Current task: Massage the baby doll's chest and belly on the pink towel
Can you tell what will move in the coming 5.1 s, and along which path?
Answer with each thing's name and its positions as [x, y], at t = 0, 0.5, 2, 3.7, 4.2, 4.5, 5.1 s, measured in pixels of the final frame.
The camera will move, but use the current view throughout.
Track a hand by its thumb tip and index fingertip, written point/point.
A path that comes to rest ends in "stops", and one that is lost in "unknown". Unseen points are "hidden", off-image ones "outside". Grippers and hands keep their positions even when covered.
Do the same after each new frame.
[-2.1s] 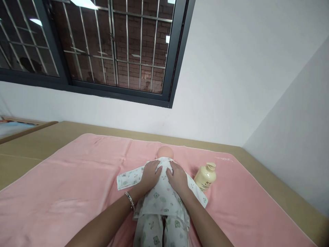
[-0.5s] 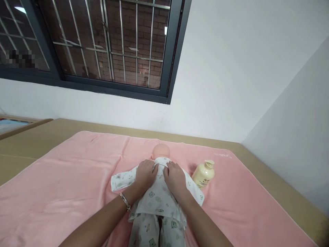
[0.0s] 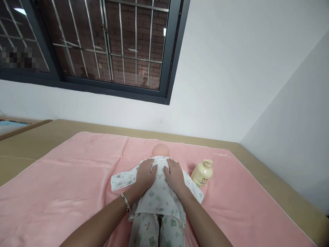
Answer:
left hand: [155, 164]/[155, 159] [156, 166]/[158, 162] [155, 166]/[157, 164] [158, 165]/[162, 169] [152, 160]/[166, 161] [146, 156]/[156, 155] [154, 161]/[155, 156]
right hand: [166, 166]/[166, 159] [165, 166]/[163, 161] [165, 168]/[168, 161] [168, 170]/[169, 156] [164, 183]/[171, 164] [155, 178]/[158, 161] [157, 178]/[157, 163]

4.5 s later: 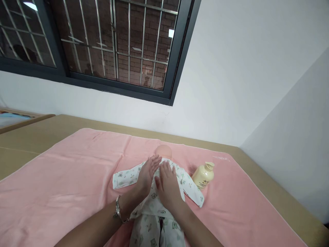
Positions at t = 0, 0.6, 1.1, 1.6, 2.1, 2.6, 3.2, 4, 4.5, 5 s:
baby doll in white printed pajamas: [159, 195] [159, 195] [162, 189] [163, 188] [160, 193] [159, 194] [159, 195] [160, 191] stops
left hand: [149, 156]/[160, 156] [156, 161]/[158, 156] [162, 166]/[157, 162] [161, 168]/[158, 173] [153, 189]/[150, 189] [150, 192]/[150, 191] [151, 191]/[149, 191] [155, 184]/[154, 182] [158, 175]/[157, 174] [159, 164]/[158, 167]
right hand: [158, 178]/[161, 162] [159, 178]/[160, 163] [170, 163]/[166, 158] [171, 174]/[165, 170] [171, 191]/[167, 191] [172, 191]/[167, 192] [171, 192]/[166, 192] [173, 185]/[168, 184] [171, 178]/[168, 177] [170, 168]/[166, 168]

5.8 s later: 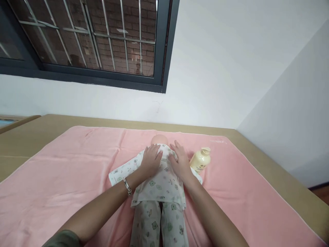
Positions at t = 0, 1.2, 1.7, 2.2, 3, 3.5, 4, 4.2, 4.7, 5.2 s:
right hand: [171, 153]/[169, 143] [162, 174]/[165, 150] [154, 185]/[157, 156] unknown

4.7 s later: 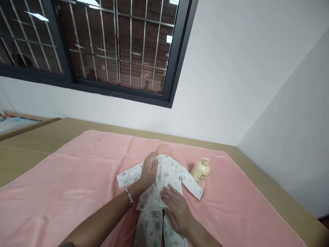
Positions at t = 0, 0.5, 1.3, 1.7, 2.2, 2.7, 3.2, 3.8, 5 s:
left hand: [156, 158]/[159, 154] [163, 164]/[164, 159] [161, 163]/[161, 160] [161, 164]/[162, 162] [161, 165]/[162, 162] [162, 165]/[163, 162] [161, 162]/[163, 158] [159, 163]/[160, 157] [159, 161]/[162, 156]
right hand: [166, 206]/[158, 197] [171, 164]/[166, 161] [167, 163]/[169, 162] [166, 167]/[167, 163] [166, 167]/[168, 160] [167, 166]/[167, 161] [166, 164]/[166, 160] [162, 163]/[166, 157] [164, 162]/[166, 158]

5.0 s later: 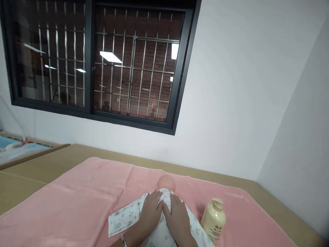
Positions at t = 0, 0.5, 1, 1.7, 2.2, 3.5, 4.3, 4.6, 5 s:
right hand: [165, 202]/[168, 196] [165, 202]/[167, 196] [167, 202]/[168, 195] [170, 202]/[172, 195] [171, 201]/[169, 195] [171, 206]/[170, 205] [171, 202]/[172, 197] [171, 203]/[171, 200] [170, 205]/[171, 203]

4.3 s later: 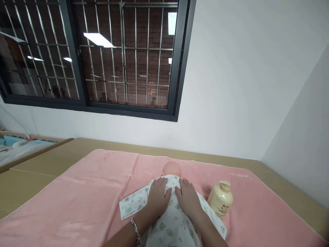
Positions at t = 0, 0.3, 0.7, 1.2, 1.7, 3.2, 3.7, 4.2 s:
left hand: [169, 187]/[168, 180] [168, 187]/[167, 181] [167, 188]/[166, 184] [168, 188]/[166, 181] [168, 188]/[165, 189] [193, 180]/[210, 189] unknown
right hand: [178, 187]/[178, 181] [178, 187]/[178, 184] [178, 189]/[178, 187] [178, 189]/[178, 184] [177, 190]/[178, 188] [206, 185]/[207, 173] [171, 219]/[172, 184] [160, 236]/[160, 218]

